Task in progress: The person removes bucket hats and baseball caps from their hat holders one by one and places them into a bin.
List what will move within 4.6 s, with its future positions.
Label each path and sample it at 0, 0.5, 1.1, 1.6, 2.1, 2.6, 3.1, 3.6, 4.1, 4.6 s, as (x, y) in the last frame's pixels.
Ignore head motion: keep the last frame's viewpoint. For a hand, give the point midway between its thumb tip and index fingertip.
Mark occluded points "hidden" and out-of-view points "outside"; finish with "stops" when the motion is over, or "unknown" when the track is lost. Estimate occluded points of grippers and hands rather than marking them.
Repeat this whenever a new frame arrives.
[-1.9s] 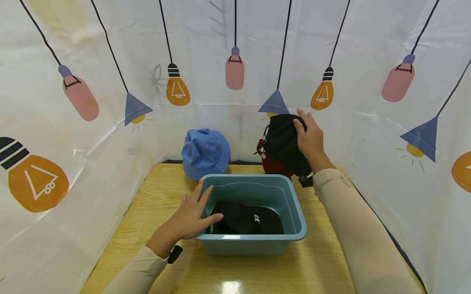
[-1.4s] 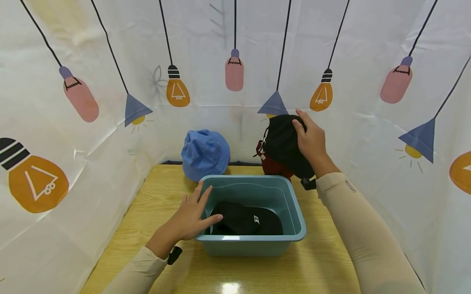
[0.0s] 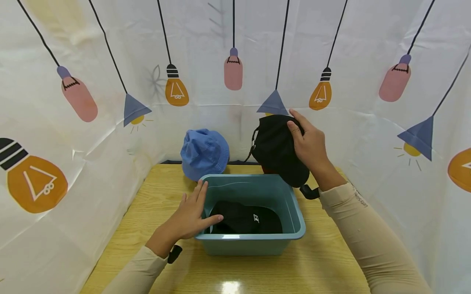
black baseball cap: (279, 146) (276, 145) (266, 157) (257, 172) (257, 187) (255, 193) (254, 196) (249, 202) (244, 209) (243, 215)
right hand: (292, 113) (292, 111) (281, 123) (270, 138) (265, 152) (259, 161) (251, 166) (242, 175) (238, 189) (231, 198)

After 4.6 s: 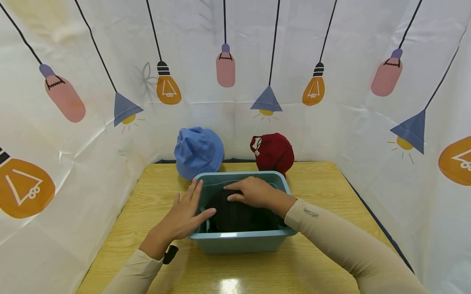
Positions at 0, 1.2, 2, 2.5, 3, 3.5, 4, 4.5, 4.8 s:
black baseball cap: (237, 213) (235, 217) (232, 220) (231, 220) (231, 221) (236, 216) stops
right hand: (225, 196) (230, 215) (228, 224) (227, 228) (228, 231) (232, 219) (240, 182) (263, 153) (269, 149)

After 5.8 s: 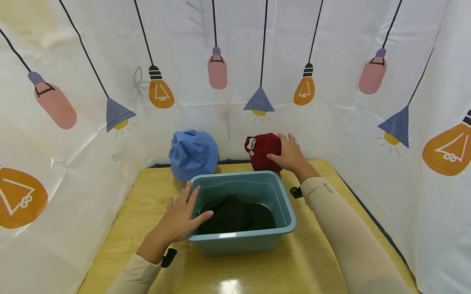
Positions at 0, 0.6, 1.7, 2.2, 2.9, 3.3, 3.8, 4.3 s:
dark red baseball cap: (266, 152) (266, 152) (265, 152) (269, 151) (276, 147) (277, 143) (278, 139) (275, 131)
right hand: (276, 144) (274, 141) (274, 142) (280, 138) (289, 130) (290, 124) (291, 118) (291, 108)

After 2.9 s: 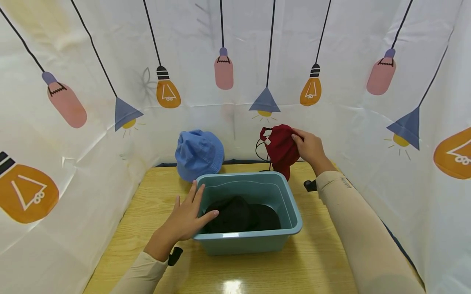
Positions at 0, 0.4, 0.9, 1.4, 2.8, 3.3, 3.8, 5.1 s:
dark red baseball cap: (282, 148) (283, 144) (285, 139) (283, 131) (263, 152) (256, 171) (252, 187) (243, 207)
right hand: (295, 131) (296, 125) (297, 118) (298, 108) (270, 126) (258, 146) (250, 164) (229, 193)

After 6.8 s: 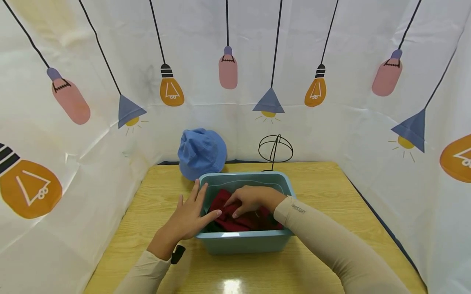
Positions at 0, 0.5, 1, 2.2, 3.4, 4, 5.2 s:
right hand: (228, 216) (226, 224) (227, 221) (282, 198) (278, 201) (277, 202) (276, 207)

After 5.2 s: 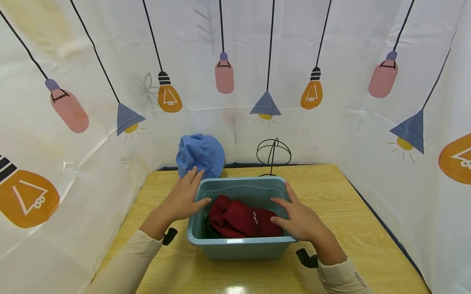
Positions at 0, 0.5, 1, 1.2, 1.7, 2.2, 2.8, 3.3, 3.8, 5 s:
blue bucket hat: (201, 156) (201, 156) (201, 156) (203, 159) (203, 159) (203, 156) (204, 147) (207, 146) (208, 146) (227, 169)
left hand: (205, 186) (199, 163) (197, 149) (197, 150) (198, 148) (199, 142) (200, 134) (202, 131) (202, 130) (223, 151)

